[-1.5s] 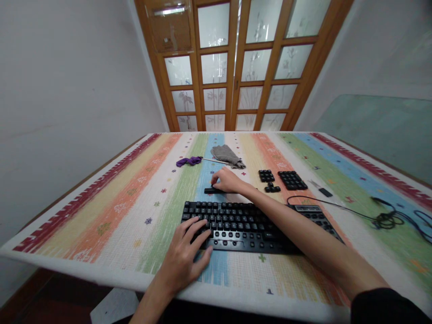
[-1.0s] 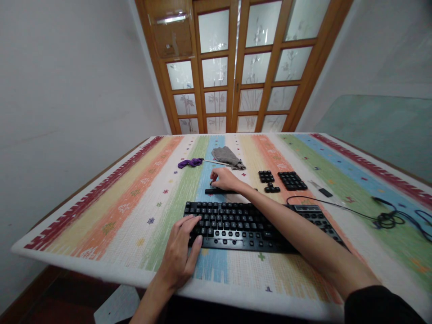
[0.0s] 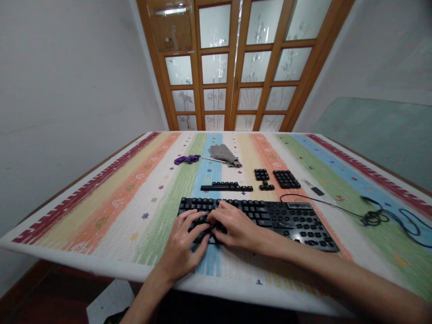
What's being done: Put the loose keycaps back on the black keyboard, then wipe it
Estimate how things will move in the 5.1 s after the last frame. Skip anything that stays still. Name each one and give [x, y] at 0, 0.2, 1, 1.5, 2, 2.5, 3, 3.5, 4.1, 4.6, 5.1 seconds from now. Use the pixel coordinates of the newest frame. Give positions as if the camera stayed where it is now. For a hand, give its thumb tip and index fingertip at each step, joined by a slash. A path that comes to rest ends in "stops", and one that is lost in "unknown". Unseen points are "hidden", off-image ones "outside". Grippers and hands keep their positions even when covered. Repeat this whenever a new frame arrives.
small black keycap: [214, 184] [214, 184] [214, 183] [212, 179] [212, 202] [217, 226] [216, 228] [217, 226] [218, 223] hidden hidden
left hand: [204, 233]/[212, 227] [207, 234]/[214, 228] [210, 236]/[214, 232] [210, 236]/[213, 232] [208, 232]/[212, 228] [210, 233]/[213, 227] [213, 232]/[217, 224] [215, 235]/[220, 231] [215, 236]/[221, 231] [198, 236]/[208, 217] [202, 230]/[208, 217]
right hand: [215, 228]/[212, 228] [215, 229]/[211, 230] [216, 182]/[213, 184] [214, 180]/[211, 178] [217, 205]/[214, 203] [221, 229]/[219, 228] [221, 229]/[219, 230] [222, 227]/[220, 231] [222, 223]/[221, 228] [221, 182]/[219, 184] [217, 180]/[214, 180]

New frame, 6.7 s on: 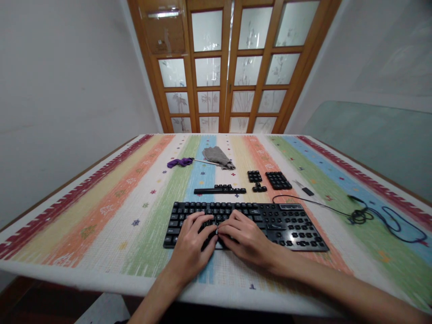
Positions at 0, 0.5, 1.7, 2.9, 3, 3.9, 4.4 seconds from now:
small black keycap: [217, 186] [217, 186] [217, 186] [217, 186] [217, 186] [216, 185] [221, 201]
left hand: [213, 235]/[218, 229] [213, 234]/[218, 229] [212, 241]/[220, 234] [215, 240]/[221, 236] [215, 240]/[221, 235] [206, 247]/[215, 228] [208, 237]/[215, 226]
right hand: [222, 233]/[220, 239] [220, 233]/[218, 237] [215, 252]/[214, 246] [223, 235]/[222, 242] [223, 232]/[222, 236] [216, 185]/[214, 187] [223, 203]/[222, 203]

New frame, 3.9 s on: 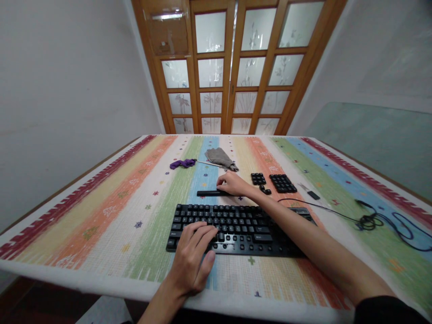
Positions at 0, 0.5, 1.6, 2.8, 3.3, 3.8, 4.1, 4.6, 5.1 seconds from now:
small black keycap: [219, 187] [225, 204] [227, 235] [229, 233] hidden hidden hidden hidden hidden
small black keycap: [224, 189] [224, 189] [224, 189] [224, 189] [224, 189] [223, 188] [222, 187] [229, 203] [234, 237]
left hand: [210, 251]/[219, 232] [211, 242]/[219, 230] [222, 241]/[229, 233] [226, 244]/[232, 237] [225, 247]/[232, 237] [226, 252]/[235, 241] [221, 242]/[220, 221] [220, 241]/[222, 225] [231, 242]/[237, 233]
right hand: [219, 187]/[217, 189] [226, 207]/[225, 206] [232, 240]/[228, 243] [231, 243]/[229, 244] [229, 213]/[229, 218] [225, 187]/[223, 189] [223, 187]/[220, 188] [231, 205]/[229, 206] [237, 239]/[233, 238]

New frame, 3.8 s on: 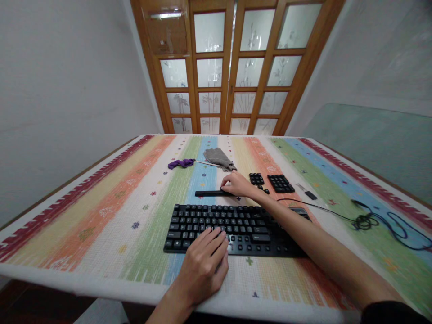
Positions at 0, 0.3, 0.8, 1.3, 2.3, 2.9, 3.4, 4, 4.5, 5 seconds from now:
small black keycap: [222, 188] [220, 187] [228, 204] [233, 237] [234, 237] hidden hidden hidden hidden hidden
small black keycap: [228, 189] [228, 189] [228, 189] [228, 189] [228, 189] [228, 189] [227, 187] [230, 186] [242, 233] [241, 237]
left hand: [224, 253]/[234, 241] [219, 242]/[218, 222] [218, 241]/[221, 225] [230, 242]/[235, 233] [231, 245]/[237, 239] [229, 246]/[235, 237] [225, 242]/[232, 236] [227, 242]/[233, 235] [234, 243]/[239, 230] [237, 242]/[241, 236]
right hand: [224, 188]/[222, 189] [222, 187]/[218, 189] [230, 205]/[227, 206] [236, 239]/[231, 238] [238, 250]/[233, 249] [235, 203]/[233, 206] [227, 187]/[225, 189] [231, 186]/[228, 185] [245, 235]/[240, 230] [245, 241]/[239, 242]

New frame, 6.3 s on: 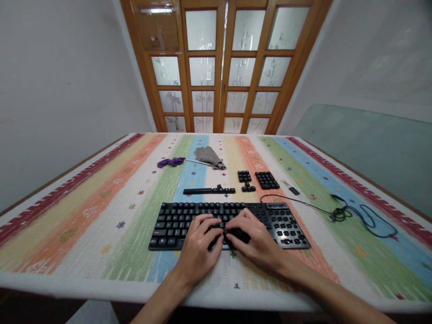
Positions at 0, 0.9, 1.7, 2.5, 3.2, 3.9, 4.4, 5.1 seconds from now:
small black keycap: [219, 186] [219, 186] [219, 186] [219, 186] [219, 186] [218, 186] [225, 185] [230, 230]
left hand: [220, 235]/[227, 233] [223, 236]/[228, 234] [221, 235]/[226, 231] [222, 235]/[226, 235] [222, 241]/[228, 234] [221, 244]/[230, 235] [222, 245]/[230, 232] [220, 241]/[228, 231]
right hand: [230, 234]/[226, 232] [231, 234]/[224, 233] [228, 236]/[221, 238] [233, 238]/[226, 240] [232, 216]/[228, 220] [221, 185]/[219, 187] [225, 185]/[226, 185] [233, 236]/[231, 238]

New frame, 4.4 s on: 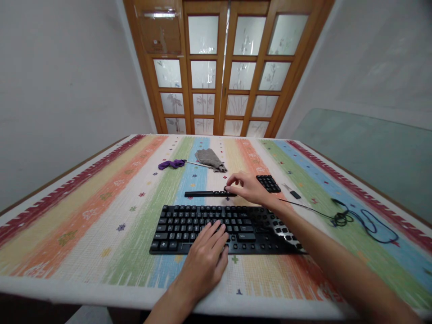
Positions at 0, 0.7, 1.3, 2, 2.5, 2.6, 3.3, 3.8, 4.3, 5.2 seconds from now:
small black keycap: [227, 188] [233, 234] [233, 233] [234, 233] [235, 233] [235, 233] [234, 235] [233, 236] [233, 236] hidden
long black spacebar keycap: [198, 194] [198, 194] [198, 194] [198, 194] [198, 194] [198, 194] [198, 194] [198, 194] [198, 193] [203, 244]
left hand: [224, 249]/[233, 236] [222, 245]/[230, 234] [224, 247]/[234, 238] [228, 251]/[240, 240] [229, 250]/[241, 239] [229, 251]/[240, 239] [231, 254]/[240, 242] [196, 198]/[199, 190] [193, 195]/[195, 195] [192, 244]/[198, 243]
right hand: [227, 188]/[228, 188] [235, 240]/[233, 242] [236, 239]/[233, 241] [238, 235]/[236, 237] [238, 235]/[239, 241] [238, 235]/[239, 241] [238, 236]/[240, 243] [239, 226]/[239, 231] [241, 226]/[239, 230] [218, 248]/[213, 237]

